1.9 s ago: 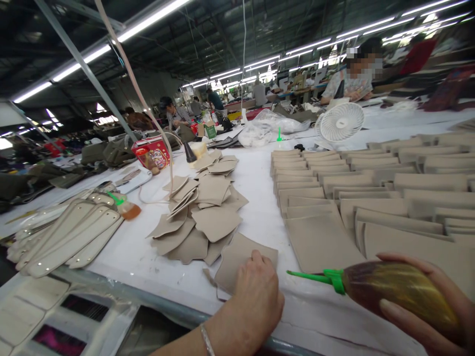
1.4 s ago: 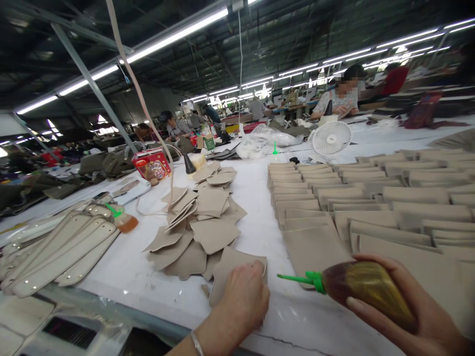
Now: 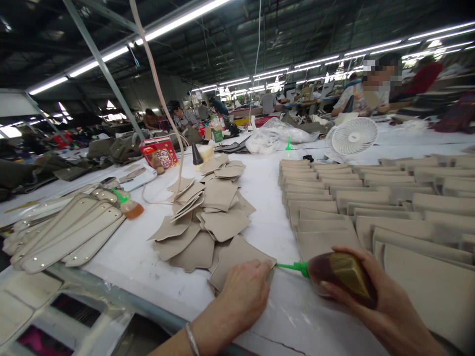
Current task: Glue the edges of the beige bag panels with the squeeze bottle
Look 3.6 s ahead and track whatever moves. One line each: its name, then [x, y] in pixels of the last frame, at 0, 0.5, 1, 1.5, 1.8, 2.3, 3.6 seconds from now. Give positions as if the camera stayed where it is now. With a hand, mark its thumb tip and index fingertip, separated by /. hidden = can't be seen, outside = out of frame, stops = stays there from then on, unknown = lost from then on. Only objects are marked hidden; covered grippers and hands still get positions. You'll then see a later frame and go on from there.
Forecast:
glue squeeze bottle with green nozzle: [338, 276] [335, 274] [334, 280] [334, 293] [333, 308] [335, 300] [336, 293]
right hand: [325, 279]/[334, 252] [327, 277]/[335, 252] [323, 280]/[329, 255] [326, 295]/[329, 267] [324, 304]/[325, 275] [324, 302]/[330, 275] [324, 296]/[331, 269]

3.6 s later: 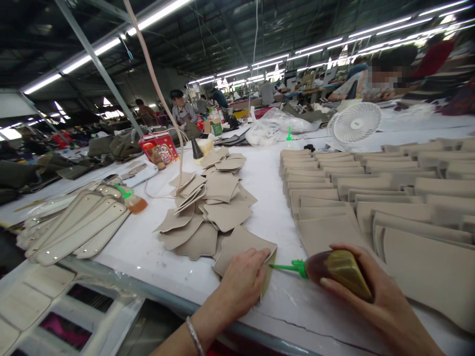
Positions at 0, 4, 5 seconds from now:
beige bag panel: [245, 257] [341, 257] [341, 257]
beige bag panel: [228, 216] [231, 212] [255, 263]
left hand: [263, 262]/[274, 254] [239, 228]/[235, 216] [268, 301]/[271, 280]

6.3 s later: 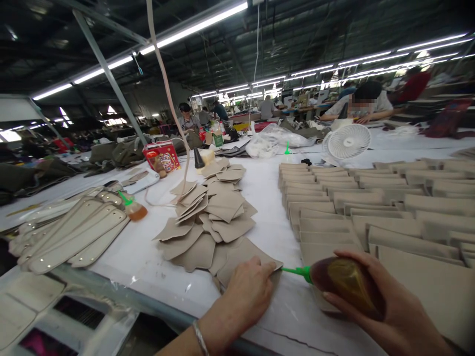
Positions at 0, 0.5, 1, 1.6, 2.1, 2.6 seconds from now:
glue squeeze bottle with green nozzle: [344, 283] [342, 285] [343, 290] [338, 322] [341, 329] [336, 324]
right hand: [331, 288]/[339, 256] [329, 288]/[334, 258] [330, 292]/[335, 263] [329, 315]/[331, 284] [328, 324]/[331, 292] [327, 323]/[330, 290]

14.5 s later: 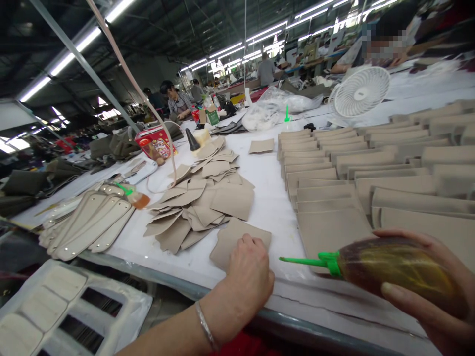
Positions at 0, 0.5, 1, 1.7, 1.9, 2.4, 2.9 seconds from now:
glue squeeze bottle with green nozzle: [393, 272] [340, 241] [314, 232] [316, 233] [315, 244] [315, 243] [311, 265]
left hand: [261, 268]/[259, 256] [252, 240]/[265, 229] [253, 242]/[264, 234] [252, 245]/[263, 242] [251, 247]/[264, 240] [250, 246]/[264, 233] [251, 248]/[261, 232]
right hand: [377, 276]/[380, 238] [325, 250]/[336, 215] [300, 241]/[308, 212] [304, 239]/[313, 215] [302, 250]/[307, 222] [304, 253]/[310, 225] [300, 271]/[303, 239]

